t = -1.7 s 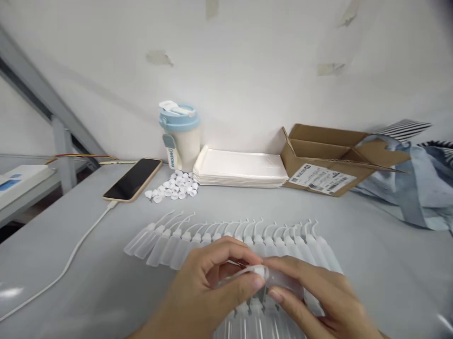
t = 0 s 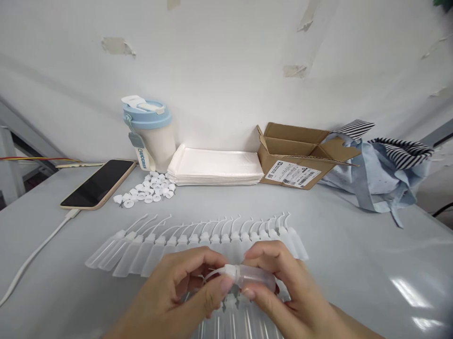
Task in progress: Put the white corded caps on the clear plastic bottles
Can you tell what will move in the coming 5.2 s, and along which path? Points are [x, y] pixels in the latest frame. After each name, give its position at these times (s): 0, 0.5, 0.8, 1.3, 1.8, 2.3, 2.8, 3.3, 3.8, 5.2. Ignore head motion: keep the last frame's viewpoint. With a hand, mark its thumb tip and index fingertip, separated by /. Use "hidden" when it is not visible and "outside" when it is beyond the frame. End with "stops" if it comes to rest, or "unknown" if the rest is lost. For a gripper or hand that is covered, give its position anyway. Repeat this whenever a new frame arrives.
clear plastic bottle: [256, 278] [257, 279] [253, 268] [257, 283] [253, 284] [275, 198] [274, 190] [273, 194] stops
clear plastic bottle: [299, 245] [299, 245] [299, 245] [299, 245] [299, 245] [299, 245] [299, 245] [299, 245] [299, 245] [308, 238]
small white cap: [230, 273] [230, 278] [231, 272] [230, 285] [235, 289] [266, 194] [266, 187] [262, 194] stops
small white cap: hidden hidden hidden hidden hidden hidden [129, 203] [134, 202] [134, 196] [166, 208]
left hand: [234, 274]/[231, 277] [238, 280]/[232, 295] [232, 280]/[230, 289] [237, 285]/[224, 327] [229, 297]/[238, 296] [141, 192]/[145, 193] [127, 188]/[131, 190] [131, 197]/[136, 199] [133, 196]/[134, 195] [166, 212]/[162, 207]
right hand: [245, 284]/[247, 265] [254, 293]/[245, 271] [250, 270]/[242, 272] [258, 303]/[246, 275] [259, 271]/[246, 281] [285, 200]/[275, 203] [282, 194]/[277, 191] [286, 197]/[279, 191] [286, 199]/[286, 206] [298, 228]/[299, 230]

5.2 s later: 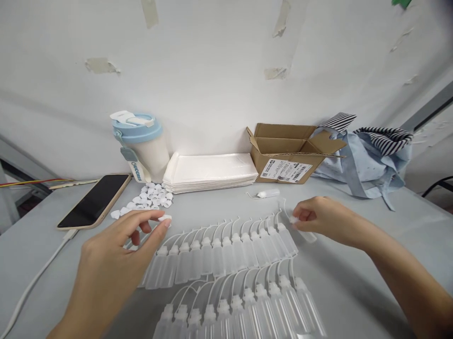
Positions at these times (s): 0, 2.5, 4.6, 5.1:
clear plastic bottle: [305, 232] [251, 278] [253, 281] [252, 284]
small white cap: [165, 218] [224, 283] [229, 291] [227, 290]
left hand: [165, 222]/[161, 218] [228, 291]/[234, 284] [234, 296]/[228, 323] unknown
right hand: [296, 223]/[297, 225] [248, 300]/[235, 279] [253, 284]/[238, 285] [252, 292]/[234, 279]

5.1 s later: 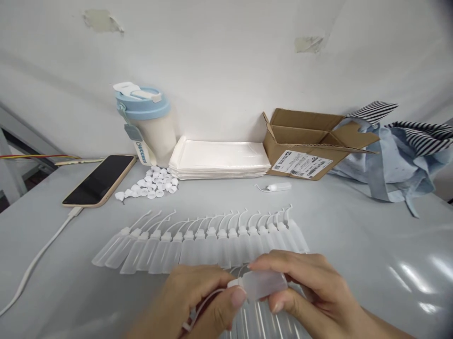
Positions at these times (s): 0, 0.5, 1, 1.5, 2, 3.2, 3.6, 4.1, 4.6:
clear plastic bottle: [264, 283] [258, 280] [238, 245] [264, 201] [245, 204] [242, 180] [249, 197] [274, 200] [281, 197]
small white cap: [236, 287] [236, 291] [220, 251] [248, 195] [245, 193] [228, 178] [233, 188] [251, 205] [261, 206]
right hand: [266, 296]/[245, 276] [263, 293]/[265, 307] [247, 249]/[278, 279] [278, 190]/[272, 208] [266, 193]/[261, 199] [239, 182]/[228, 177] [242, 198]/[235, 186] [267, 195]/[260, 209] [268, 201]/[269, 204]

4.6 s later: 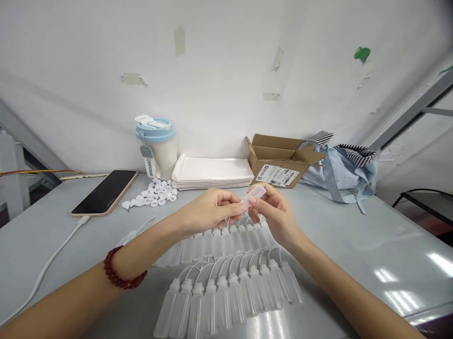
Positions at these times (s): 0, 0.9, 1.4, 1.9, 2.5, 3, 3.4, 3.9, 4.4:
clear plastic bottle: [256, 193] [267, 184] [256, 209] [252, 203] [241, 210] [241, 210] [241, 210] [241, 210] hidden
clear plastic bottle: [275, 235] [275, 235] [275, 235] [275, 235] [275, 235] [278, 236] [280, 229] [247, 220] [251, 224]
small white cap: [245, 202] [258, 183] [247, 207] [245, 197] [234, 203] [234, 203] [234, 203] [234, 203] hidden
small white cap: hidden hidden hidden hidden hidden [180, 195] [181, 186] [236, 185] [246, 202]
left hand: [250, 205]/[241, 220] [203, 166]/[197, 173] [180, 168]/[178, 172] unknown
right hand: [249, 197]/[250, 200] [262, 180]/[268, 179] [252, 208]/[253, 203] [260, 198]/[268, 205] [272, 225]/[295, 231] [277, 230]/[293, 236] [276, 224]/[290, 228] [250, 215]/[254, 223] [252, 228]/[254, 230]

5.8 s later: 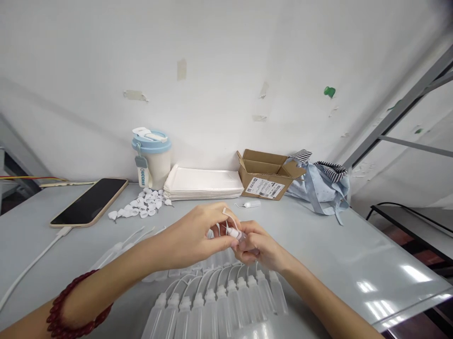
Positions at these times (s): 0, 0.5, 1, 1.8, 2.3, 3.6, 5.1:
clear plastic bottle: [245, 242] [240, 218] [240, 216] [241, 221] [237, 219] [235, 219] [241, 215]
small white cap: [233, 233] [225, 212] [230, 213] [231, 218] [228, 218] [228, 218] [231, 210]
left hand: [235, 238]/[241, 238] [230, 216]/[229, 216] [232, 215]/[227, 215] [233, 217]/[220, 235] [231, 217]/[218, 237] [227, 223]/[216, 234] [170, 188]/[166, 199]
right hand: [241, 249]/[243, 247] [236, 219]/[229, 219] [241, 210]/[241, 225] [241, 210]/[244, 232] [240, 209]/[245, 228] [239, 208]/[238, 219] [239, 217]/[239, 218]

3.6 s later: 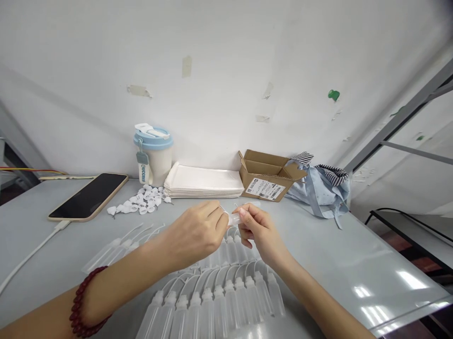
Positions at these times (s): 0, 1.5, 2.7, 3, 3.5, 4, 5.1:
clear plastic bottle: [235, 218] [241, 215] [243, 210] [243, 210] [243, 210] hidden hidden
clear plastic bottle: hidden [257, 247] [257, 247] [257, 246] [253, 228] [239, 238] [243, 227]
small white cap: [228, 218] [231, 210] [234, 208] [234, 208] [234, 208] hidden hidden
small white cap: hidden hidden hidden [161, 204] [194, 194] [234, 212] [231, 219]
left hand: [227, 222]/[215, 233] [170, 185]/[166, 196] [163, 206]/[164, 198] [163, 207]/[164, 200] [198, 200]/[192, 199] [241, 215]/[238, 217] [239, 221]/[238, 225]
right hand: [240, 207]/[238, 219] [238, 217]/[238, 218] [259, 239]/[273, 246] [261, 245]/[272, 250] [252, 224]/[262, 228] [241, 231]/[238, 238] [242, 218]/[240, 234]

